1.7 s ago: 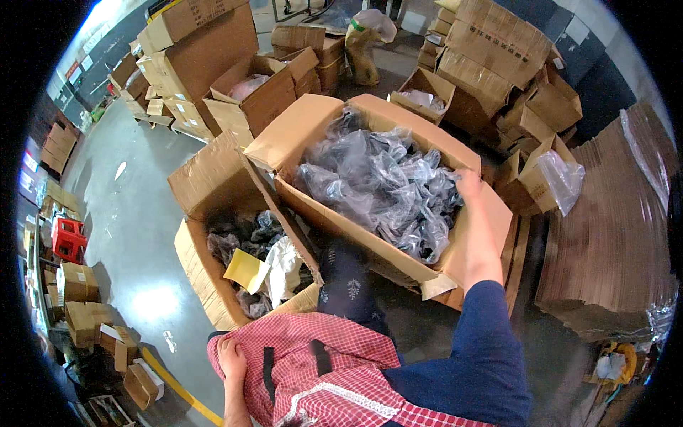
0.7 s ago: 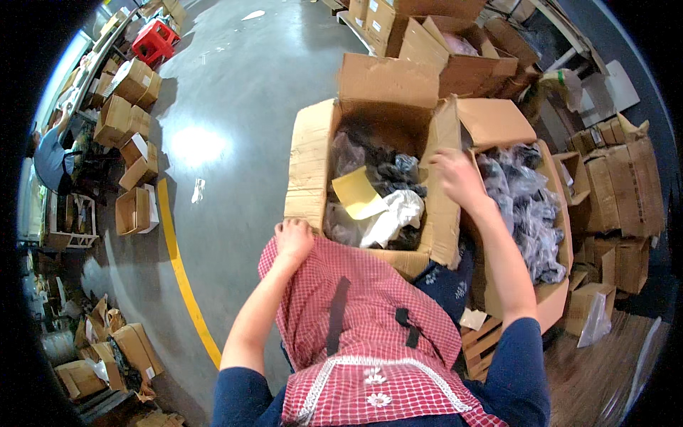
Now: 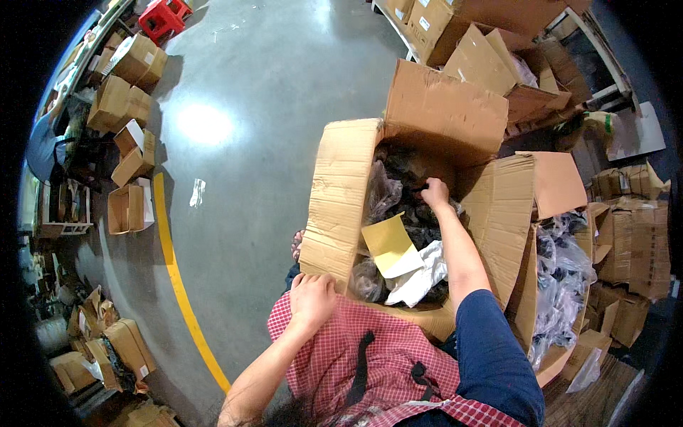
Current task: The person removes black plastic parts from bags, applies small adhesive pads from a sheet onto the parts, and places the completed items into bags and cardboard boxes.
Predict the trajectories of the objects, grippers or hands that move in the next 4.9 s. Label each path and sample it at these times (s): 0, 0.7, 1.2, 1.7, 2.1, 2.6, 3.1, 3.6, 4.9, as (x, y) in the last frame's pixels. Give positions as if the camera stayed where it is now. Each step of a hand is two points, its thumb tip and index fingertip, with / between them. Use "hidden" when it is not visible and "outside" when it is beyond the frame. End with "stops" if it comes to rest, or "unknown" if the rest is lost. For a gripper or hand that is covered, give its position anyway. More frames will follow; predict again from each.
stack of black plastic parts: hidden (417, 346) (400, 372) (414, 381) (431, 388) (458, 349) (502, 356) (437, 384) (435, 400)
clear plastic bag: hidden outside outside outside outside (403, 387) (429, 291) outside outside
left hand: (331, 282)/(330, 282) (359, 315)/(388, 302) (359, 349)/(395, 338) (363, 365)/(407, 357) (401, 378)/(418, 358) (356, 330)/(380, 308) (398, 253)/(399, 247) (448, 403)/(454, 372) (417, 402)/(431, 383)
right hand: (423, 192)/(423, 186) (434, 371)/(428, 376) (426, 380)/(434, 365) (417, 382)/(436, 357) (437, 383)/(447, 367) (472, 355)/(481, 344) (506, 372)/(510, 363) (444, 391)/(442, 376) (469, 403)/(470, 382)

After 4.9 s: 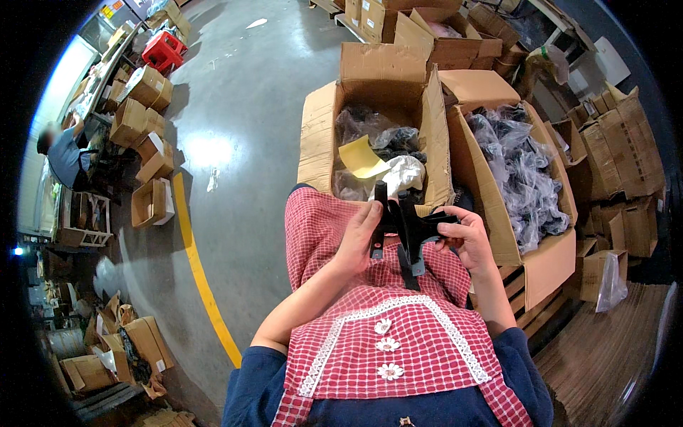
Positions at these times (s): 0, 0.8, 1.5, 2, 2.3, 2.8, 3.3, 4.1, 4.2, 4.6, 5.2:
stack of black plastic parts: (406, 224) (397, 211) (425, 239) (382, 227) (375, 227) (393, 234) (372, 242) (390, 214) (394, 216) (417, 233) (414, 241)
left hand: (379, 205)/(393, 202) (401, 229)/(383, 200) (399, 245)/(396, 224) (387, 231)/(389, 215) (372, 220)/(380, 211) (369, 256)/(374, 227) (362, 221)/(391, 227) (399, 246)/(397, 200) (400, 248)/(398, 199) (385, 251)/(392, 230) (401, 259)/(402, 273)
right hand: (443, 227)/(437, 211) (397, 226)/(417, 191) (430, 235)/(422, 201) (392, 233)/(401, 197) (401, 242)/(405, 195) (414, 277)/(414, 270) (458, 276)/(449, 262) (384, 235)/(399, 196) (385, 233)/(399, 197) (422, 236)/(409, 218) (427, 241)/(404, 233)

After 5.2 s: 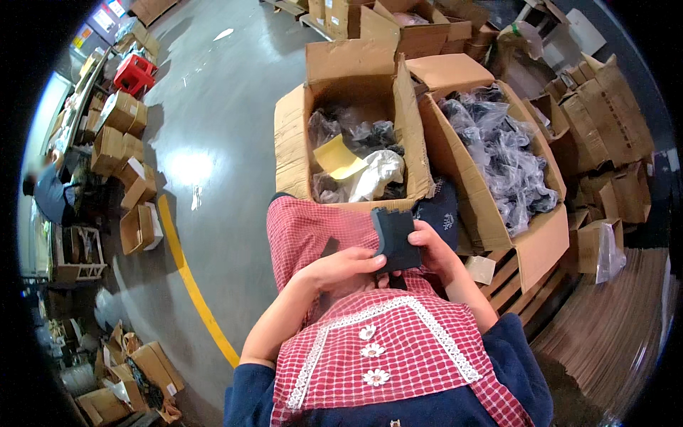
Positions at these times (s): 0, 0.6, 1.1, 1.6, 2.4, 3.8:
stack of black plastic parts: (396, 239) (326, 221) (276, 195) (271, 192) (258, 201) (281, 205)
yellow-backed adhesive pad sheet: (338, 158) (338, 158) (325, 200) (319, 204) (327, 244) (330, 253)
left hand: (384, 259)/(388, 273) (336, 244)/(339, 251) (288, 205)/(297, 207) (293, 210)/(301, 207) (274, 229)/(287, 219) (306, 232)/(307, 226)
right hand: (409, 237)/(385, 232) (363, 193)/(358, 187) (353, 246)/(346, 234) (361, 192)/(359, 171) (359, 252)/(325, 233) (350, 234)/(338, 220)

